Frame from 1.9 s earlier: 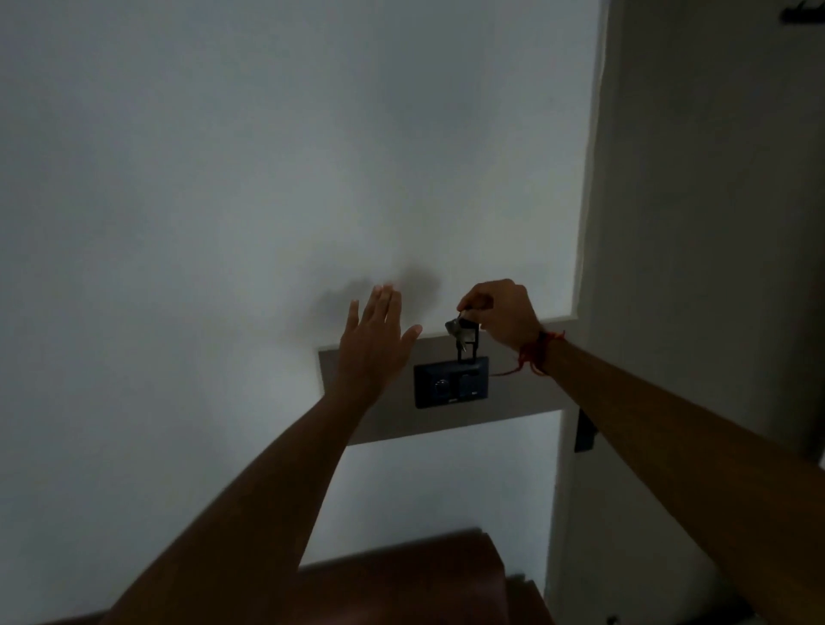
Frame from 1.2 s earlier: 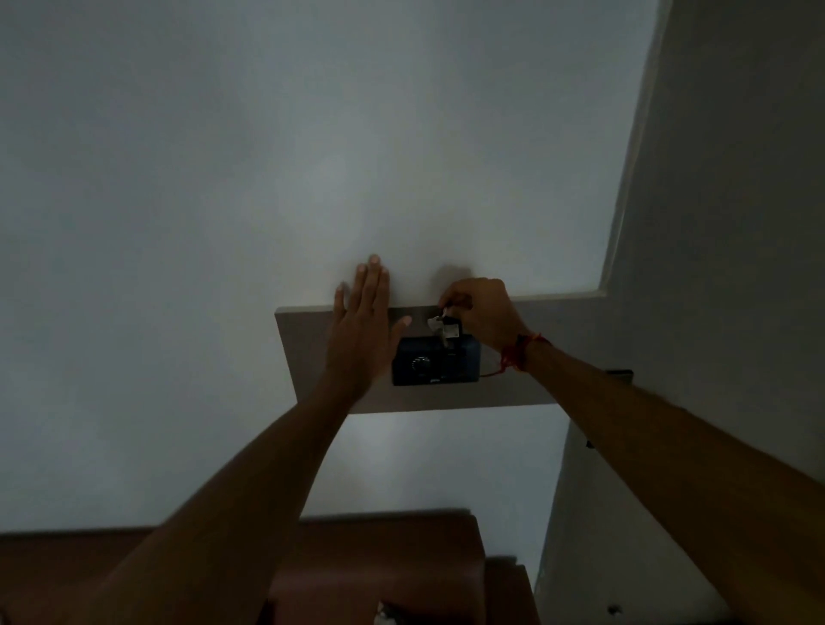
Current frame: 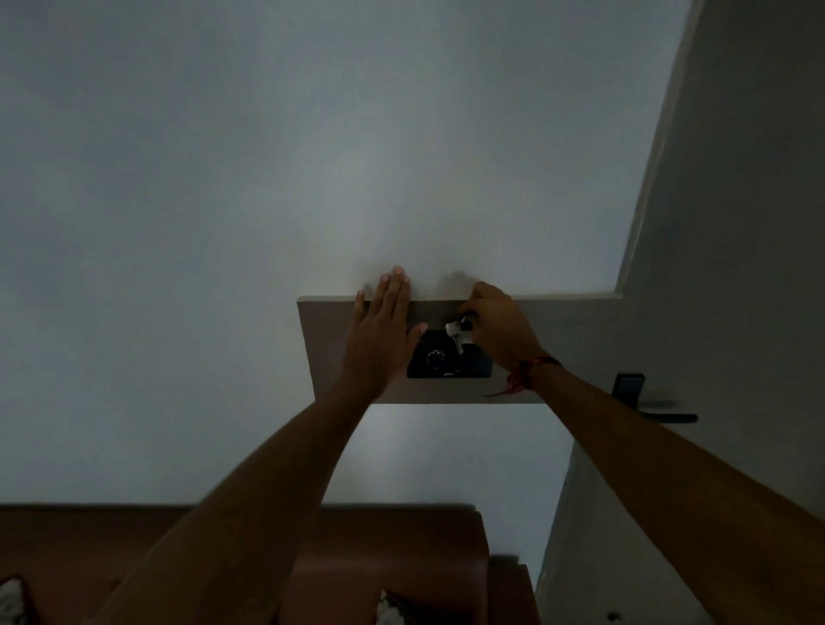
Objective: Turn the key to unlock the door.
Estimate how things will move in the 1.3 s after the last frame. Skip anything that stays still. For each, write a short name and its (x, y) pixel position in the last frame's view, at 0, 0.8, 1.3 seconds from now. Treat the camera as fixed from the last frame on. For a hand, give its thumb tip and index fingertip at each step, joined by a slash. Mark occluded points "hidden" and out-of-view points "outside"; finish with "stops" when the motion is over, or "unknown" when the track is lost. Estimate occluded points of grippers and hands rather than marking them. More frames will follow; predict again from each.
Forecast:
left hand: (421, 324)/(400, 279) (419, 333)/(397, 288) (418, 337)/(390, 293)
right hand: (476, 319)/(465, 315) (478, 342)/(461, 323) (491, 345)/(472, 320)

